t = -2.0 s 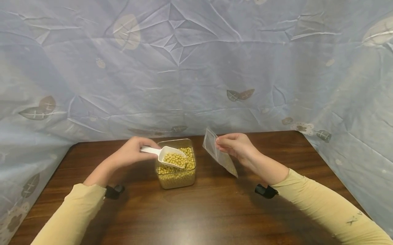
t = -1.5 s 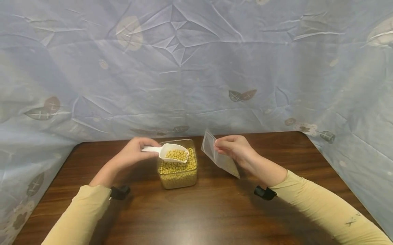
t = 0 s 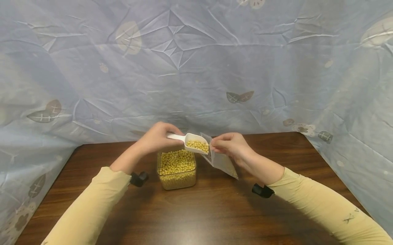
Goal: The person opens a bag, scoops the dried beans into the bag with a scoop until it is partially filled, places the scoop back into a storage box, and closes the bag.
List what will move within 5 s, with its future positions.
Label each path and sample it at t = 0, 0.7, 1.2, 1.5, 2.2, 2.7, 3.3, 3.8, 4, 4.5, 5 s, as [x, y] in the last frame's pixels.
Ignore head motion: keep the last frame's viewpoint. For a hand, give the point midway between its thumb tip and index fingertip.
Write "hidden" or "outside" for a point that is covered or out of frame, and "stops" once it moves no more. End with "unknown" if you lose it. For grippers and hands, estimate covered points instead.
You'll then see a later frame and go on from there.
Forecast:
white plastic scoop: [192, 143] [198, 143] [196, 142] [192, 142] [177, 144] [168, 152] [166, 153] [173, 156] stops
left hand: [183, 140] [190, 141] [187, 140] [182, 140] [168, 142] [160, 149] [161, 150] [169, 155] [172, 158] [174, 159] [172, 156]

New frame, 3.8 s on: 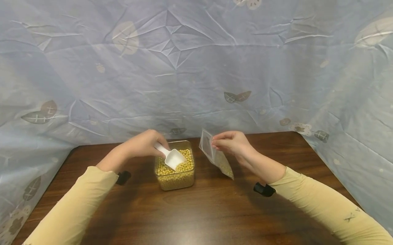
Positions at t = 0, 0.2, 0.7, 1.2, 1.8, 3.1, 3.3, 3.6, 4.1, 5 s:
white plastic scoop: [171, 157] [174, 158] [175, 159] [173, 157] [173, 157] [172, 145] [177, 141] [185, 139] [192, 140] [196, 143]
left hand: [167, 155] [170, 158] [172, 159] [170, 156] [166, 154] [162, 144] [167, 140] [175, 138] [182, 138] [187, 139]

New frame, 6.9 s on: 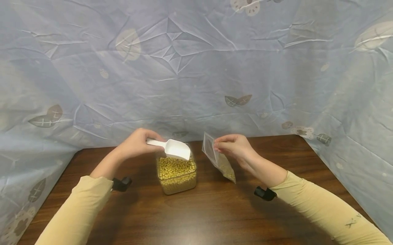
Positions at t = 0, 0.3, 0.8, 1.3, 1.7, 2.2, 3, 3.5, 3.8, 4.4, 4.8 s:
white plastic scoop: [173, 148] [169, 152] [163, 155] [163, 157] [168, 161] [174, 163] [177, 164] [177, 161] [175, 161] [172, 159] [170, 158]
left hand: [164, 146] [160, 149] [155, 152] [156, 153] [163, 158] [170, 162] [174, 165] [173, 161] [171, 160] [165, 158] [161, 155]

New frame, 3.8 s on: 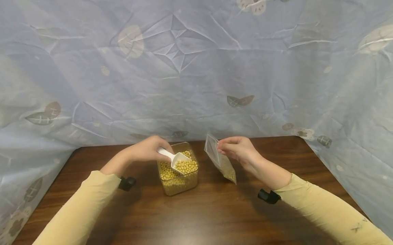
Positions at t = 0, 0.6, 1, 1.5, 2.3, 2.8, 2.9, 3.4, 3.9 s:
white plastic scoop: [176, 161] [173, 159] [171, 157] [171, 155] [179, 146] [192, 142] [193, 144] [199, 146] [198, 146]
left hand: [172, 160] [165, 157] [161, 155] [161, 154] [169, 144] [182, 141] [182, 141] [189, 143] [188, 144]

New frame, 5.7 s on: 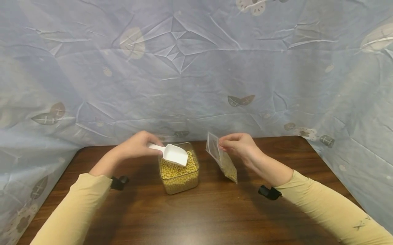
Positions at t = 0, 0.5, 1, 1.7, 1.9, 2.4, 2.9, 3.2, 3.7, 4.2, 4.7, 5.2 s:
white plastic scoop: [171, 154] [169, 159] [175, 161] [179, 163] [179, 163] [177, 160] [173, 158] [170, 157] [172, 153] [184, 144] [194, 144] [195, 148]
left hand: [163, 152] [162, 156] [171, 160] [176, 164] [175, 163] [172, 158] [165, 156] [160, 157] [162, 152] [174, 143] [184, 142] [185, 145]

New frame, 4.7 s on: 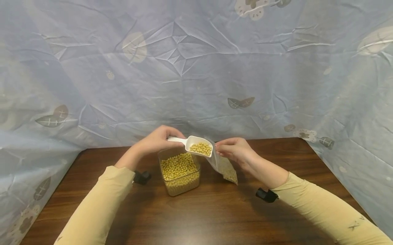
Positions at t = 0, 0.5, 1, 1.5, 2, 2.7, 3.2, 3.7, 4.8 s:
white plastic scoop: [195, 146] [196, 149] [199, 149] [201, 149] [201, 150] [195, 150] [189, 149] [180, 149] [167, 158]
left hand: [184, 144] [186, 147] [190, 146] [193, 147] [193, 148] [185, 149] [180, 149] [170, 147] [159, 156]

